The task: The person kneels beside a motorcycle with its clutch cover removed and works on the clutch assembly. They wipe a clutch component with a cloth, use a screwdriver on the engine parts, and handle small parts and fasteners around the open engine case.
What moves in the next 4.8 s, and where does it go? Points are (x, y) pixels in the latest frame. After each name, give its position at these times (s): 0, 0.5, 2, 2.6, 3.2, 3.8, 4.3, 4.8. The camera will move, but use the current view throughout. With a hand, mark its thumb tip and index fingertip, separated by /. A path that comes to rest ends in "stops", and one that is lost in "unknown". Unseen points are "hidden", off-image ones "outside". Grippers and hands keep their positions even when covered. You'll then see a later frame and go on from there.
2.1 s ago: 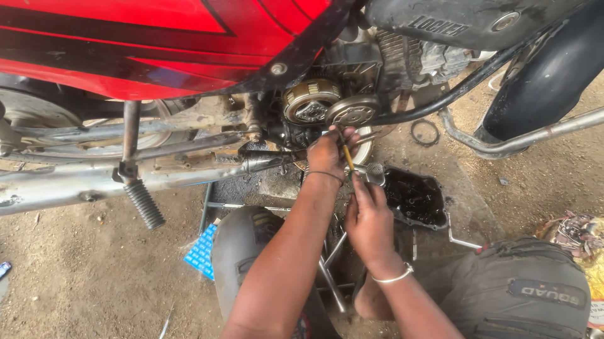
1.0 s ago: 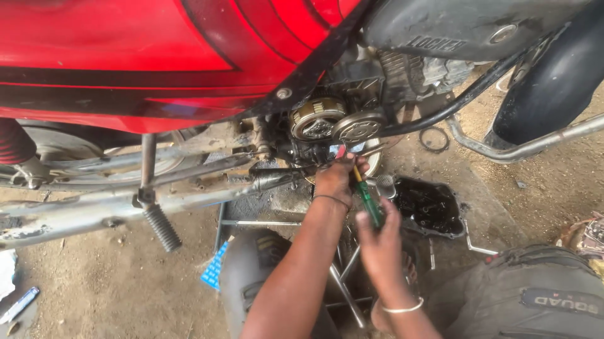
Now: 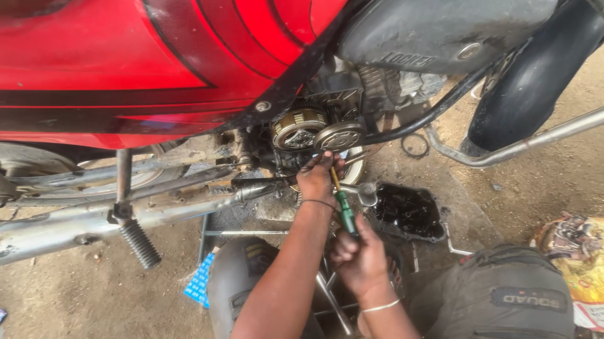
green-handled screwdriver with yellow shaft: (339, 190) (338, 194) (339, 196) (339, 195) (336, 193) (334, 200) stops
left hand: (328, 155)/(330, 155) (327, 154)/(328, 155) (328, 156)/(327, 157) (330, 157)/(329, 157) (303, 148)/(320, 156) (310, 147)/(322, 155) (320, 142)/(331, 151) (319, 139)/(330, 149)
right hand: (363, 226)/(346, 224) (357, 221)/(348, 223) (346, 223)/(356, 213) (346, 223)/(354, 208) (337, 215)/(340, 196) (336, 217)/(343, 208) stops

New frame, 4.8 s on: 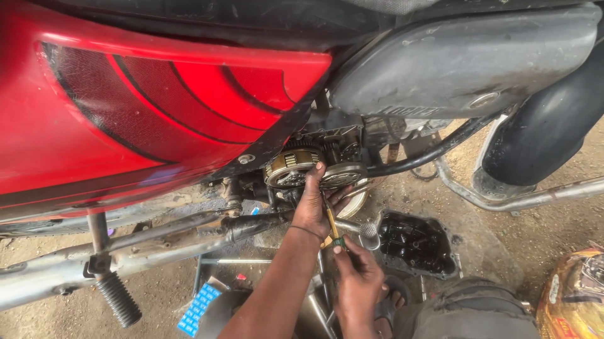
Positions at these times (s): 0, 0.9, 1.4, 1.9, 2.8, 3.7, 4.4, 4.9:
green-handled screwdriver with yellow shaft: (334, 232) (330, 235) (329, 232) (351, 230) (351, 224) (375, 225) (370, 218) (374, 227)
left hand: (319, 165)/(332, 171) (314, 166)/(332, 172) (325, 162)/(330, 173) (306, 172)/(333, 169) (298, 170)/(338, 164) (295, 172)/(351, 163) (294, 169)/(350, 162) (310, 168)/(341, 163)
right hand: (338, 251)/(345, 238) (329, 253)/(336, 239) (340, 248)/(336, 249) (352, 245)/(358, 231) (351, 242)/(357, 227) (374, 241)/(380, 223) (368, 236)/(374, 219) (372, 245)/(381, 229)

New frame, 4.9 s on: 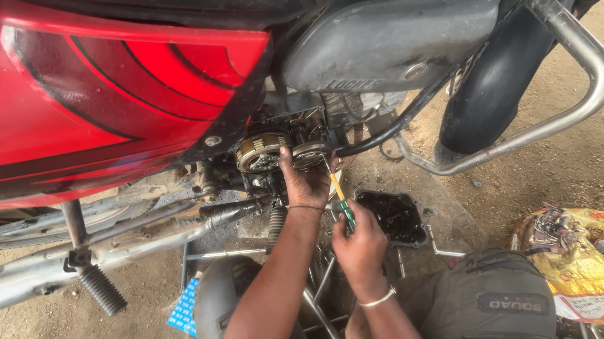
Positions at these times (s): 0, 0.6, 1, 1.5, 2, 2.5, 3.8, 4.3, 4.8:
green-handled screwdriver with yellow shaft: (342, 197) (337, 196) (319, 205) (315, 203) (314, 209) (328, 266) (323, 286) stops
dark cloth rag: hidden hidden hidden hidden hidden hidden (309, 189) (300, 200) (284, 184)
left hand: (280, 149)/(311, 144) (280, 151)/(313, 144) (279, 146)/(314, 143) (279, 146)/(314, 143) (272, 156)/(311, 148) (291, 319)/(277, 297) outside/(181, 327) (123, 319)/(109, 302) (150, 290)/(163, 260)
right hand: (343, 215)/(350, 199) (343, 217)/(343, 210) (324, 220)/(332, 202) (322, 221)/(328, 199) (328, 217)/(325, 218) (331, 276)/(336, 265) (310, 190)/(312, 183) (309, 200)/(304, 195) (314, 174)/(316, 170)

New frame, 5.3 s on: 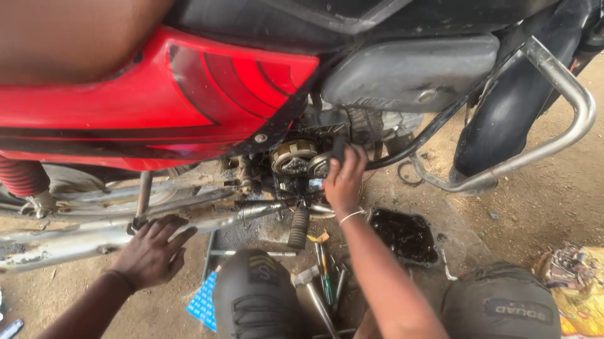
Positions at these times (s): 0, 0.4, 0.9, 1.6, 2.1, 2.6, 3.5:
dark cloth rag: (339, 153) (312, 175) (330, 168) (299, 187) (316, 300) outside outside
left hand: (181, 251)/(195, 226) (181, 254)/(194, 225) (182, 255)/(195, 225) (177, 251)/(187, 222) (315, 287)/(330, 242) outside/(345, 274) outside
right hand: (337, 157)/(347, 147) (327, 169)/(316, 164) (326, 167)/(345, 163) (312, 180)/(311, 171) (326, 312)/(307, 277) outside outside

